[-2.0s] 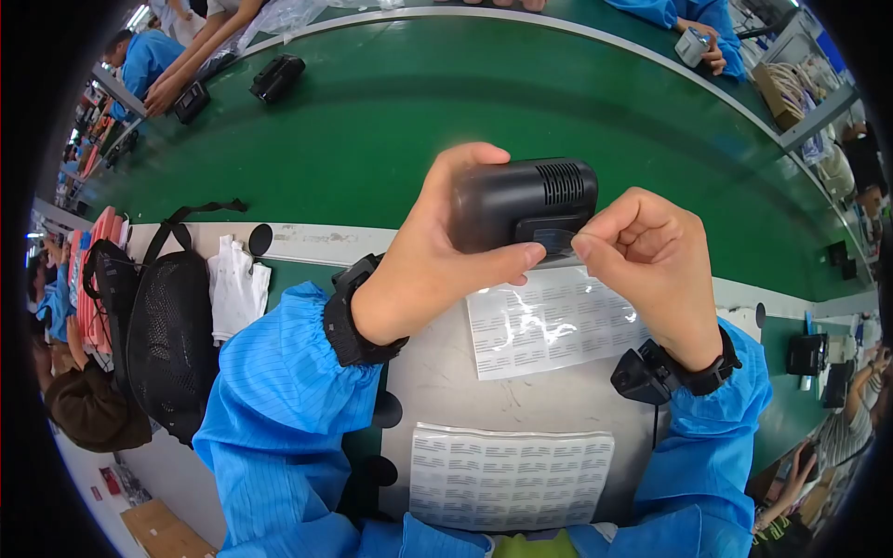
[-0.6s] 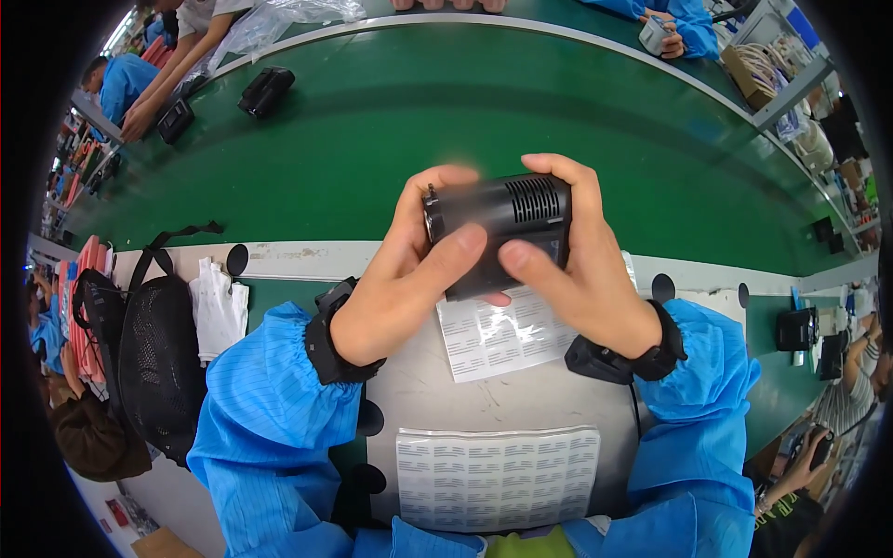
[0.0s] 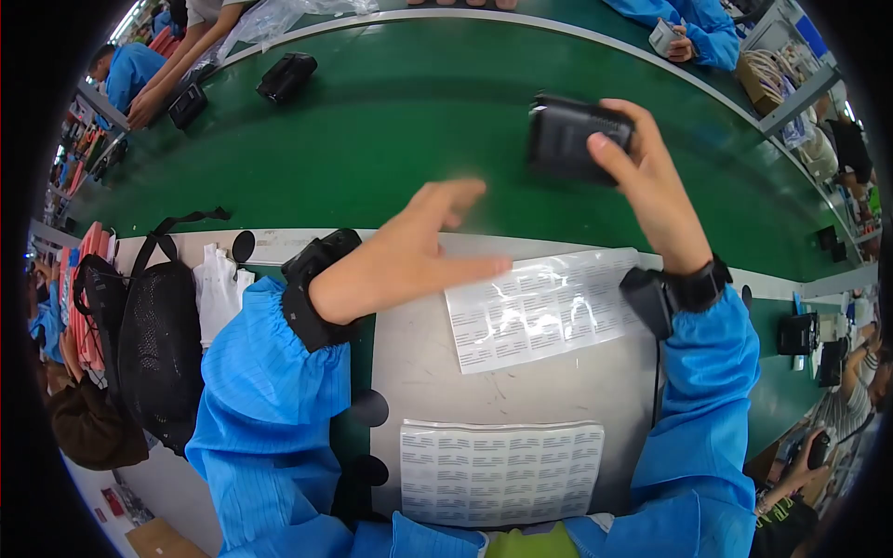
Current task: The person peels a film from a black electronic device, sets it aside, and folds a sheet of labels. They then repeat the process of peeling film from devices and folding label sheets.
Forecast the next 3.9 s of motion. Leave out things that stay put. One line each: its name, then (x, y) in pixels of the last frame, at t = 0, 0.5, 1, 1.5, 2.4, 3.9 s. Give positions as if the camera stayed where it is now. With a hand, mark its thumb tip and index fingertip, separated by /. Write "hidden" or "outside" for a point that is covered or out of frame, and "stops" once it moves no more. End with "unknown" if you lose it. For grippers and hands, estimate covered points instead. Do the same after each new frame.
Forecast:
black electronic device: (579, 139) (613, 136) (726, 182) stops
black electronic device: (287, 77) (287, 77) (287, 77) (287, 77) (323, 57) (380, 221)
glossy folded label sheet: (544, 307) (551, 273) (541, 254) (560, 266) (491, 344) (491, 344)
small transparent label: hidden hidden hidden hidden (506, 169) (485, 231)
left hand: (492, 240)/(477, 180) (485, 259)/(472, 252) (480, 223)/(485, 224) (499, 233)/(505, 219) (337, 68)/(309, 46) (420, 206)/(408, 131)
right hand: (589, 143)/(589, 109) (609, 145)/(619, 81) (542, 223)/(542, 204) (525, 220)/(527, 206) (543, 171)/(537, 176) (523, 221)/(526, 218)

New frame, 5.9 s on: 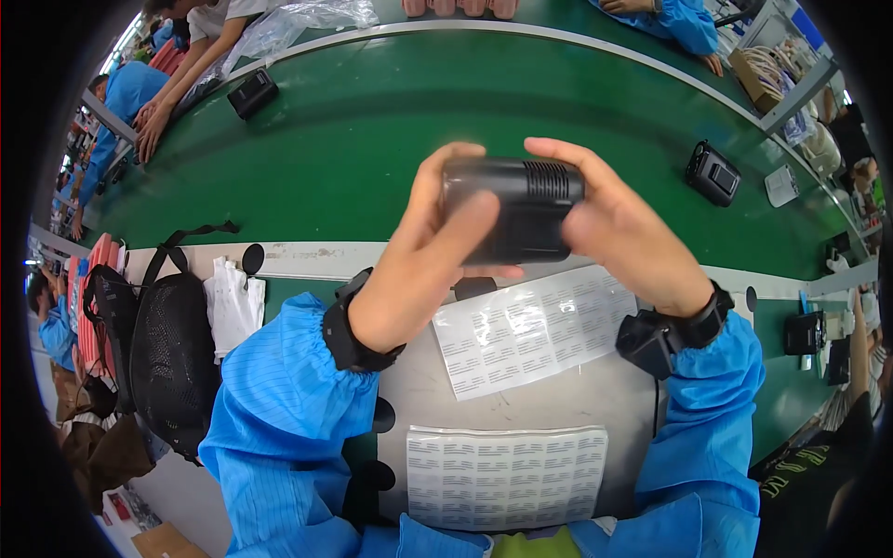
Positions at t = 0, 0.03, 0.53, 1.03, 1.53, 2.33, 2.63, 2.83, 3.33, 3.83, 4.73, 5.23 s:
black electronic device: (512, 211) (516, 212) (636, 142) (626, 140) stops
glossy folded label sheet: (533, 332) (533, 332) (541, 320) (463, 225) (446, 229) (425, 226) (417, 229) (414, 223) (415, 224) (410, 223) stops
left hand: (481, 191)/(477, 156) (488, 192)/(482, 158) (491, 300)/(492, 264) (436, 250)/(439, 232) (426, 246)/(429, 239) (419, 252)/(433, 227) (427, 269)/(440, 243) (427, 274)/(433, 250) (413, 275)/(415, 258) (407, 278)/(415, 260) (390, 278)/(391, 269) (391, 268)/(398, 256)
right hand: (547, 221)/(531, 160) (540, 226)/(526, 163) (644, 129)/(664, 107) (522, 257)/(500, 228) (503, 247)/(488, 234) (487, 245)/(467, 223) (475, 260)/(459, 240) (471, 265)/(462, 249) (463, 269)/(453, 257) (458, 266)/(447, 257) (446, 262)/(440, 260) (440, 251)/(436, 245)

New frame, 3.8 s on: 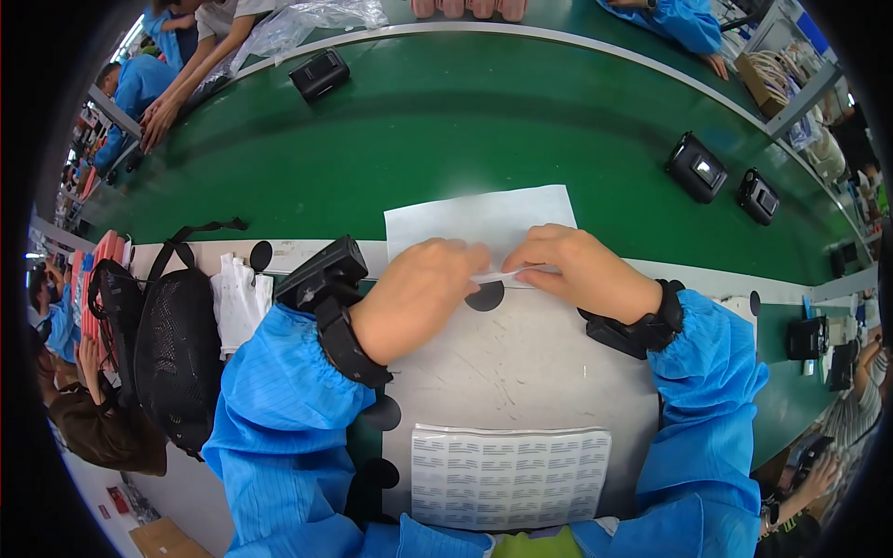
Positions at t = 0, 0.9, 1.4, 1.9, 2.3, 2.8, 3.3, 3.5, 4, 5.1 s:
glossy folded label sheet: (481, 233) (478, 230) (470, 228) (469, 225) (470, 225) (468, 222) (461, 234) (425, 301) (437, 295) (435, 278)
left hand: (471, 288)/(480, 270) (453, 288)/(454, 279) (454, 277)/(461, 265) (459, 271)/(460, 262) (458, 263)/(468, 253) (469, 256)/(475, 240) (458, 241)/(452, 227) (451, 267)/(447, 259) (468, 267)/(463, 260) (459, 238)/(454, 240)
right hand: (524, 278)/(512, 267) (512, 272)/(504, 270) (504, 260)/(498, 254) (508, 252)/(504, 246) (512, 254)/(499, 250) (517, 238)/(496, 227) (509, 251)/(494, 220) (508, 271)/(496, 243) (500, 267)/(499, 262) (524, 212)/(517, 213)

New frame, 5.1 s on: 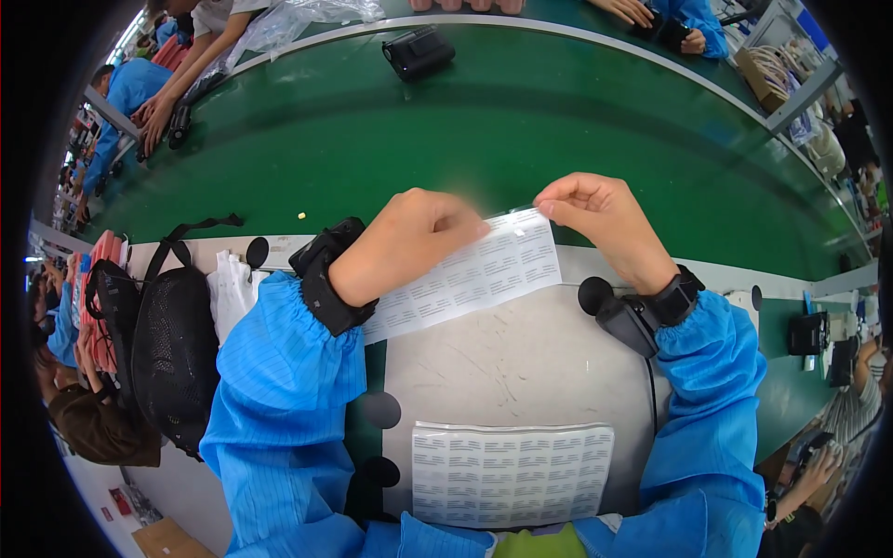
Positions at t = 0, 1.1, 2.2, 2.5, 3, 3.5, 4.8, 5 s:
black electronic device: (419, 52) (445, 47) (557, 194) (567, 199) (568, 189) (572, 188) (615, 212) (605, 202)
glossy folded label sheet: (463, 276) (488, 297) stops
small transparent label: (523, 213) (535, 165) (623, 191) (586, 227) (584, 218) (580, 220) hidden hidden
left hand: (478, 233)/(472, 234) (463, 40)/(422, 50) (513, 145)/(517, 124) (554, 190)/(524, 131) (566, 234)/(527, 130) (571, 233)/(523, 136) (554, 202)/(537, 146) (551, 189)/(532, 146)
right hand: (545, 206)/(537, 207) (577, 163)/(553, 162) (661, 186)/(667, 146) (611, 227)/(625, 219) (604, 228)/(618, 221) (603, 229)/(615, 224) (619, 207)/(609, 126) (614, 195)/(588, 126)

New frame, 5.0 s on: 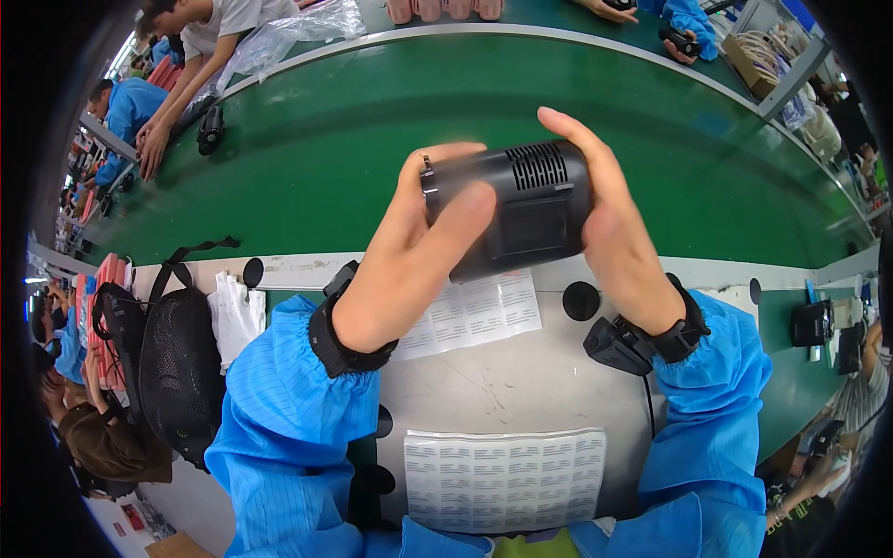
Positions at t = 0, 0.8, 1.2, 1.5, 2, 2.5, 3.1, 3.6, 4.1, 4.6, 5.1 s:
black electronic device: (508, 209) (623, 136) (743, 175) stops
glossy folded label sheet: (459, 311) (453, 300) (459, 302) (453, 304) (452, 298) (455, 293) (469, 306) (471, 302) (487, 296) stops
small transparent label: hidden hidden hidden hidden hidden (488, 233) (479, 181) (480, 186) (494, 184) hidden hidden
left hand: (495, 200)/(483, 158) (480, 286)/(462, 258) (482, 274)/(469, 253) (469, 278)/(461, 267) (463, 263)/(456, 260) (461, 252)/(458, 258) (466, 280)/(457, 272) (456, 277)/(455, 270) (440, 278)/(437, 274) (428, 278)/(429, 269) (419, 273)/(419, 270)
right hand: (558, 199)/(536, 131) (615, 133)/(634, 92) (508, 277)/(504, 254) (505, 269)/(504, 261) (507, 251)/(509, 252) (511, 232)/(510, 221) (510, 270)/(496, 195) (511, 266)/(496, 195) (517, 266)/(505, 196) (518, 265)/(509, 196) (520, 263)/(512, 192)

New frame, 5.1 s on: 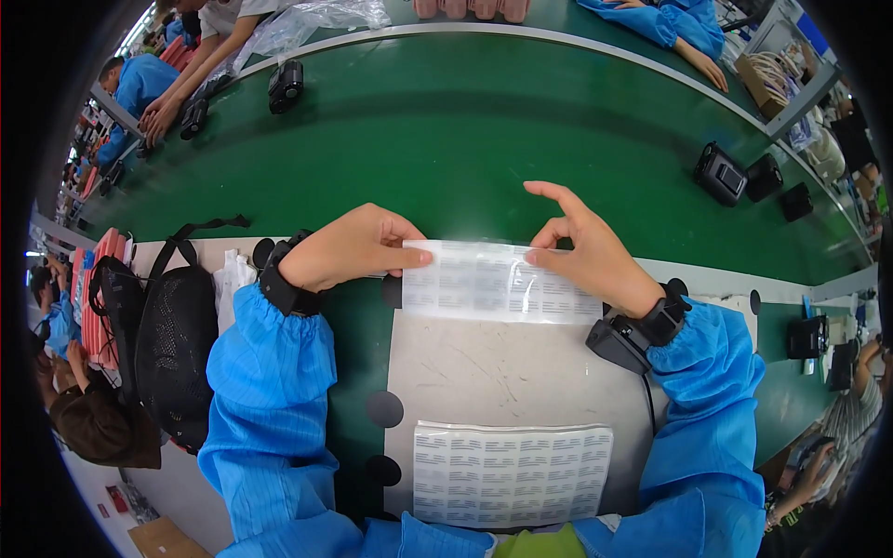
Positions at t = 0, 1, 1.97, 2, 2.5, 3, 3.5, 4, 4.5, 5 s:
black electronic device: (286, 86) (286, 86) (438, 118) (469, 137) (543, 222) (523, 212) (516, 213) (514, 213) stops
glossy folded label sheet: (500, 282) (511, 319) stops
small transparent label: hidden (537, 197) (566, 175) (581, 165) (570, 199) (556, 244) (544, 243) (541, 242) (534, 241) (540, 235)
left hand: (432, 262)/(431, 259) (444, 243)/(435, 233) (366, 92)/(403, 89) (398, 106)/(435, 105) (484, 185)/(511, 166) (515, 230)/(494, 163) (522, 248)/(487, 162) (525, 252)/(484, 172) (522, 254)/(477, 169) (513, 240)/(473, 159)
right hand: (532, 259)/(529, 188) (554, 208)/(548, 201) (573, 203)/(575, 181) (583, 201)/(589, 170) (633, 189)/(665, 132) (578, 244)/(588, 238) (569, 247)/(578, 240) (562, 250)/(574, 245) (559, 248)/(570, 243) (591, 195)/(625, 141)

